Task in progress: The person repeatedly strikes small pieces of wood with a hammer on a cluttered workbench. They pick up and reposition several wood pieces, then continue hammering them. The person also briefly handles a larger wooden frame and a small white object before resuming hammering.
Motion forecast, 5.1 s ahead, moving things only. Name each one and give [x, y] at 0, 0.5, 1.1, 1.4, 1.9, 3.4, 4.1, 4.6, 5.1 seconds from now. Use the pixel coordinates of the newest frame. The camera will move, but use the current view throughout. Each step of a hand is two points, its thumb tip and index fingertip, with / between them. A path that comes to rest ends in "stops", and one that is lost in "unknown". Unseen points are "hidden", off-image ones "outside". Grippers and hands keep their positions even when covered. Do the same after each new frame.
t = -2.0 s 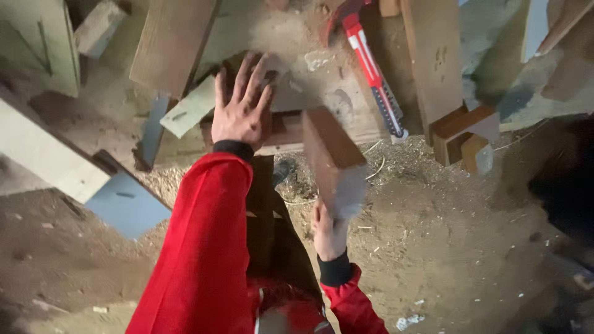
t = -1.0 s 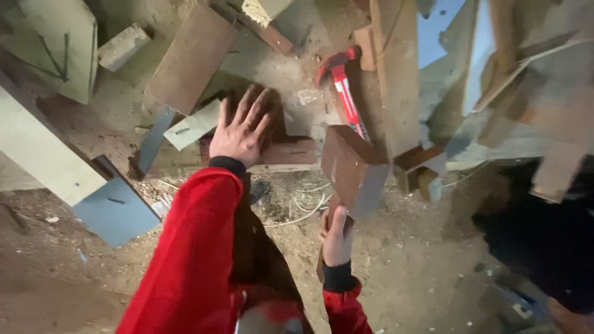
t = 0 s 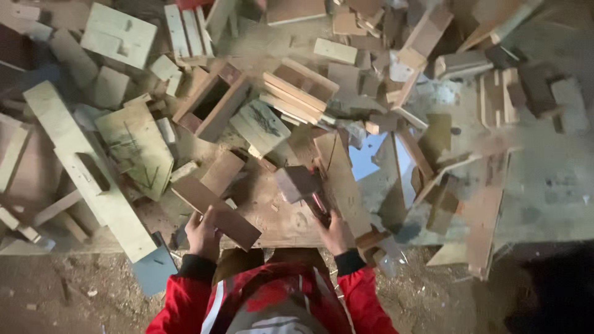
dark wooden mallet: [303, 188] [301, 173] [335, 131] stops
flat reddish-brown plank: [217, 212] [215, 217] [260, 174] [268, 167] [282, 135] stops
long wooden frame with blue plate: [88, 172] [88, 172] [88, 172] [88, 172] [88, 172] [142, 154] [171, 133] [222, 12] outside
left hand: [212, 208]/[214, 203] [201, 212]/[194, 206] [244, 220]/[241, 210] [186, 279]/[185, 271] [151, 297]/[152, 290] [166, 241]/[142, 230] [187, 216]/[179, 225] [216, 137]/[204, 146] [260, 33]/[244, 35]
right hand: [316, 219]/[328, 215] [325, 196]/[332, 181] [256, 225]/[255, 205] [244, 219]/[245, 199] [191, 226]/[192, 209] [240, 195]/[252, 174] [289, 173]/[299, 156] [352, 106]/[366, 86] [402, 37]/[412, 37]

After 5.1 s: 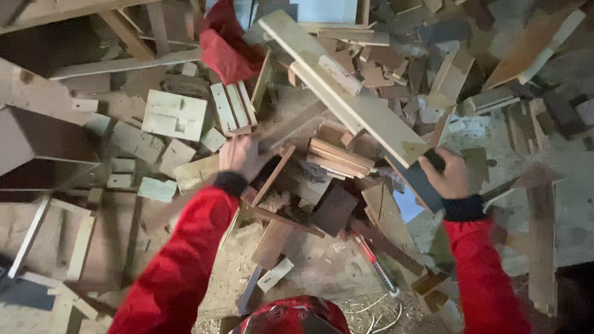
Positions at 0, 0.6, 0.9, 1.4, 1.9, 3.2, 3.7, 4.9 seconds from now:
flat reddish-brown plank: [286, 222] [286, 222] [286, 222] [288, 253] [302, 263] [278, 260] stops
long wooden frame with blue plate: [343, 89] [344, 83] [381, 183] stops
pointed board with drawn arrow: [200, 174] [200, 174] [200, 174] [230, 213] [177, 275] outside [352, 321] [283, 304]
wood block with blue-sided stick: [267, 250] [267, 250] [267, 250] [267, 250] [267, 250] [257, 292] [263, 288] [207, 266]
left hand: [270, 152]/[253, 152] [249, 113]/[261, 95] [205, 227]/[199, 215] [227, 255]/[226, 253] outside outside/[230, 325] outside/[231, 324] [182, 318]/[187, 327]
right hand: [422, 159]/[431, 154] [391, 133]/[404, 121] [357, 190]/[376, 173] [288, 274]/[291, 250] [287, 284]/[297, 256] outside/[374, 320] [388, 307]/[387, 298] [328, 282]/[324, 278]

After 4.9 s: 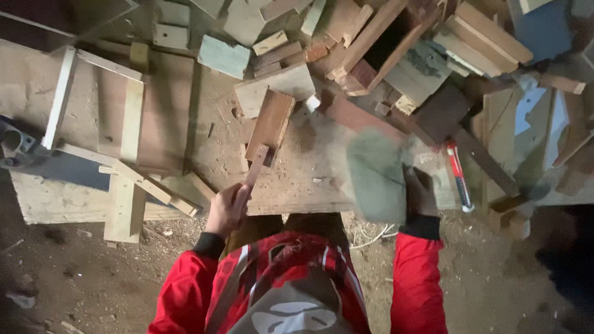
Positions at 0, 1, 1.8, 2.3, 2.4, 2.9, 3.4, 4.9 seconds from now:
pointed board with drawn arrow: [378, 176] [398, 156] [431, 199] stops
wood block with blue-sided stick: [267, 135] [244, 148] [295, 160] [298, 148] [303, 148] [300, 199] [276, 204] [279, 166]
red claw hammer: [457, 170] [457, 170] [452, 175] [456, 216] [439, 221] [370, 242] [325, 246] outside
left hand: [245, 184]/[247, 194] [250, 198]/[250, 213] [286, 211]/[276, 223] [293, 200]/[288, 212] [296, 203]/[290, 217] [296, 224]/[316, 210] [248, 226]/[274, 206] [286, 144]/[283, 159]
right hand: [409, 163]/[399, 160] [408, 170]/[415, 164] [441, 188]/[459, 172] [446, 215]/[441, 217] [428, 219]/[426, 217] [359, 241]/[371, 202] [329, 250]/[313, 228] [307, 234]/[323, 257]

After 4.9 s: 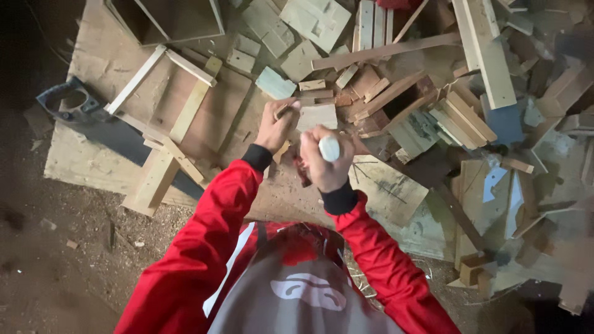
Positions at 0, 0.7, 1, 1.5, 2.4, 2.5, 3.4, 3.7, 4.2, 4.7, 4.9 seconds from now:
wood block with blue-sided stick: [282, 139] [282, 133] [283, 138] [277, 140] [279, 140] [280, 140] [289, 101] [290, 107] [293, 124] [293, 165] [282, 183]
red claw hammer: [314, 161] [304, 143] [297, 150] [293, 157] [277, 162] [275, 158] [280, 157] [276, 151] [298, 154] [323, 179] [314, 218]
left hand: [297, 107]/[291, 121] [310, 114]/[312, 113] [291, 102]/[288, 117] [280, 94]/[278, 114] [293, 107]/[292, 112] [295, 106]/[294, 114] [304, 91]/[303, 84] [310, 93]/[311, 89] [273, 133]/[273, 133] [277, 151]/[272, 165] [280, 152]/[273, 164]
right hand: [306, 135]/[312, 154] [294, 113]/[297, 125] [315, 112]/[328, 139] [300, 107]/[314, 131] [293, 166]/[308, 173] [305, 151]/[306, 168] [290, 223]/[296, 222] [288, 212]/[295, 214] [346, 170]/[350, 180] [418, 159]/[418, 172] [451, 191]/[432, 205]

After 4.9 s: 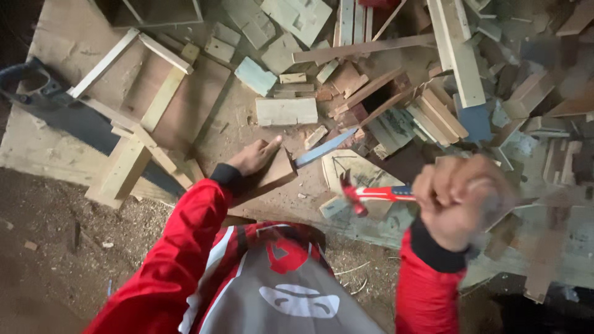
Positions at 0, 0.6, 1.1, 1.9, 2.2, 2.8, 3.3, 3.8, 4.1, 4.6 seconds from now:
wood block with blue-sided stick: [278, 170] [269, 203] [270, 199] [255, 183] [260, 187] [292, 175] [295, 170] [297, 174] [297, 179] [272, 161]
red claw hammer: [385, 193] [333, 178] [292, 175] [317, 178] [336, 121] stops
left hand: [279, 138]/[269, 150] [260, 180]/[282, 200] [269, 227]/[269, 179] [240, 163]/[268, 178] [265, 167]/[267, 173] [304, 188]/[288, 156] [288, 202]/[276, 169] [289, 203]/[272, 169] [291, 205]/[276, 168] [272, 183]/[268, 156]
right hand: [477, 175]/[452, 189] [350, 212]/[375, 206] [377, 157]/[382, 171] [364, 165]/[356, 175] [344, 157]/[357, 137] [332, 161]/[335, 160] [323, 164]/[325, 159] [313, 164]/[324, 167] [320, 170]/[323, 168] [354, 143]/[367, 124]

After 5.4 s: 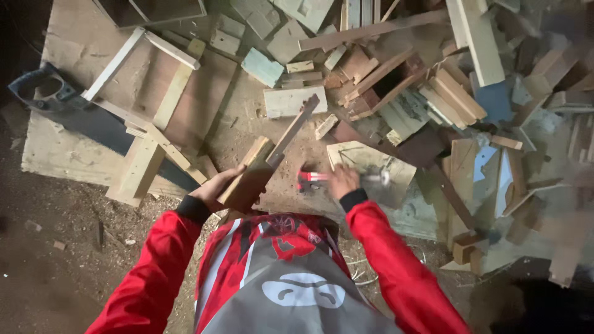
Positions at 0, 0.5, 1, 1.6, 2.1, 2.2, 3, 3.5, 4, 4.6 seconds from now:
wood block with blue-sided stick: [254, 170] [270, 164] [278, 157] [291, 171] [305, 174] [305, 174] [305, 174] [305, 174] [302, 163] [297, 172]
red claw hammer: [332, 177] [329, 183] [367, 181] [376, 133] [373, 137] [374, 145] [441, 214] [415, 182] [371, 169] [322, 206]
tiny square wood piece: hidden hidden hidden hidden hidden hidden hidden [342, 156] [339, 141] [339, 141]
left hand: [241, 165]/[261, 182] [251, 153]/[271, 166] [265, 169]/[264, 171] [282, 183]/[275, 179] [288, 188]/[288, 181] [295, 187]/[297, 182] [352, 132]/[352, 130] [345, 156]/[342, 151] [299, 198]/[297, 190] [298, 192]/[298, 184]
right hand: [330, 179]/[331, 171] [327, 190]/[335, 190] [354, 188]/[360, 197] [364, 138]/[368, 131] [362, 143]/[367, 134] [363, 148]/[368, 139] [424, 219]/[429, 222] [399, 182]/[404, 188] [365, 183]/[371, 178] [326, 226]/[331, 215]

